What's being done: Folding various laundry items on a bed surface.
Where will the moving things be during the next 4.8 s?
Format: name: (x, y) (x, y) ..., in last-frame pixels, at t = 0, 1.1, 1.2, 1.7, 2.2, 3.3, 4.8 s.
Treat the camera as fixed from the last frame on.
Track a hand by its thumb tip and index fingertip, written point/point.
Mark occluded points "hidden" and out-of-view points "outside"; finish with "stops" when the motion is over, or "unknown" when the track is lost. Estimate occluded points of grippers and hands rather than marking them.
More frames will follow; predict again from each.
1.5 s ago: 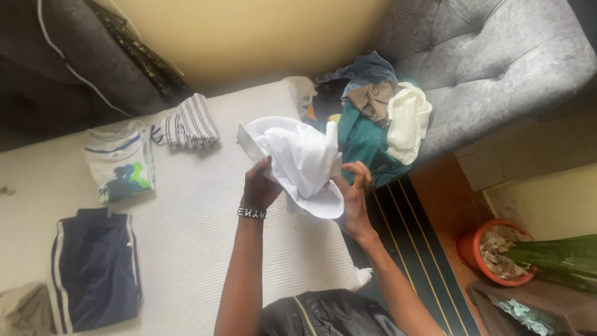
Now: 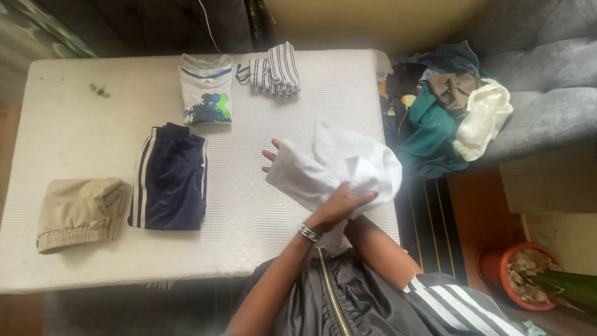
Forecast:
white button-up shirt: (334, 170) (309, 175) (303, 171) (301, 180) (295, 172) (300, 176) (312, 163)
left hand: (374, 197)/(378, 188) (238, 184)/(243, 171) (230, 183)/(230, 171) (214, 159)/(236, 144) (310, 173)/(314, 148) (231, 150)/(241, 157) (238, 160)/(223, 158)
right hand: (278, 178)/(267, 184) (393, 185)/(380, 178) (401, 182)/(383, 171) (388, 209)/(382, 203) (321, 177)/(311, 171) (384, 160)/(382, 165) (282, 208)/(279, 208)

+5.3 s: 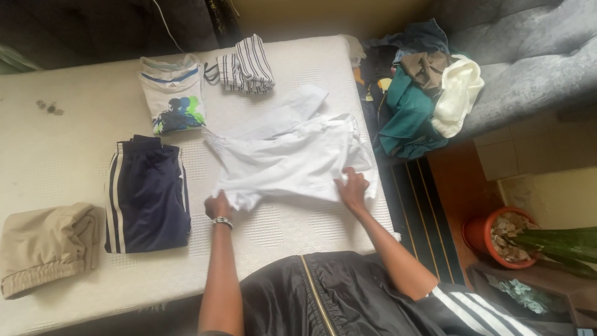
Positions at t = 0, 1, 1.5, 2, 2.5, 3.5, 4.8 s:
white button-up shirt: (287, 161) (273, 169) (279, 170) (271, 176) (268, 175) (270, 180) (265, 184)
left hand: (221, 190)/(217, 196) (275, 212)/(277, 207) (285, 218)/(286, 216) (235, 203)/(241, 209) (279, 232)/(270, 225) (177, 191)/(177, 189) (274, 231)/(272, 233)
right hand: (335, 182)/(344, 171) (336, 169)/(340, 148) (353, 168)/(355, 159) (340, 176)/(342, 174) (327, 222)/(329, 212) (346, 131)/(342, 137) (287, 229)/(288, 225)

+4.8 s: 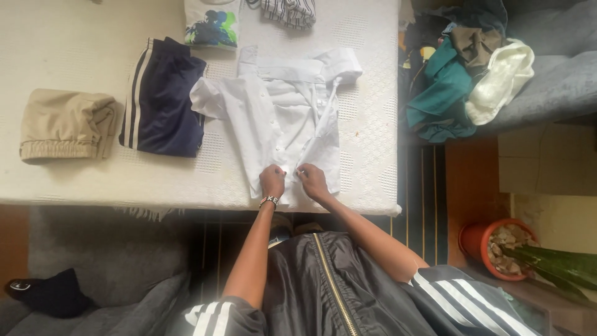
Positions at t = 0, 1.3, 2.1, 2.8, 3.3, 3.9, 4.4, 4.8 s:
left hand: (283, 172)/(281, 173) (289, 177)/(291, 176) (295, 169)/(296, 176) (296, 167)/(297, 177) (296, 168)/(298, 180) (298, 183)/(288, 188) (290, 158)/(290, 157) (286, 161)/(284, 158)
right hand: (297, 172)/(299, 170) (298, 172)/(294, 176) (295, 177)/(297, 177) (299, 176)/(301, 176) (299, 172)/(299, 173) (308, 168)/(311, 166) (295, 155)/(311, 162) (301, 162)/(312, 164)

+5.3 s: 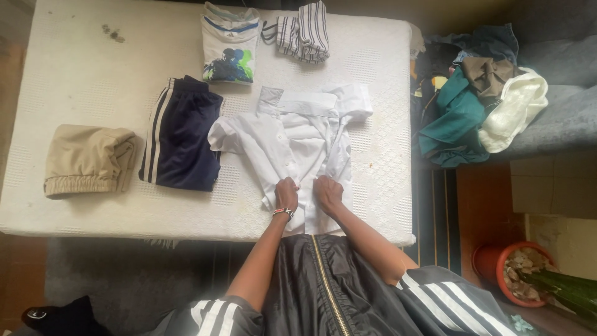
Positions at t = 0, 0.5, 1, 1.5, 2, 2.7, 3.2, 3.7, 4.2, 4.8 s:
left hand: (293, 187)/(293, 187) (302, 178)/(302, 179) (309, 170)/(310, 169) (309, 170)/(306, 166) (309, 169)/(309, 168) (312, 165)/(312, 166) (308, 161)/(308, 164) (311, 164)/(310, 162) (311, 168)/(304, 166) (296, 152)/(294, 156)
right hand: (316, 181)/(320, 189) (314, 179)/(317, 175) (316, 171)/(315, 171) (317, 169)/(319, 165) (317, 170)/(315, 165) (311, 171)/(317, 164) (311, 170)/(319, 165) (312, 170)/(314, 166) (315, 168)/(314, 167) (318, 152)/(324, 158)

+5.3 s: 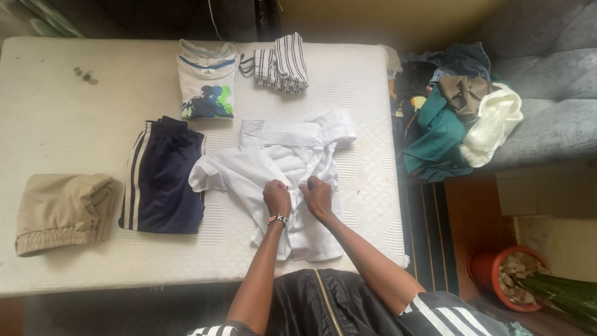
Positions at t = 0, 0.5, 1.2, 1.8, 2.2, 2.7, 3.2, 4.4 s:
right hand: (300, 186)/(309, 190) (296, 187)/(297, 187) (299, 187)/(295, 185) (295, 187)/(297, 186) (291, 198)/(293, 195) (294, 197)/(297, 195) (295, 189)/(297, 190) (289, 176)/(298, 184)

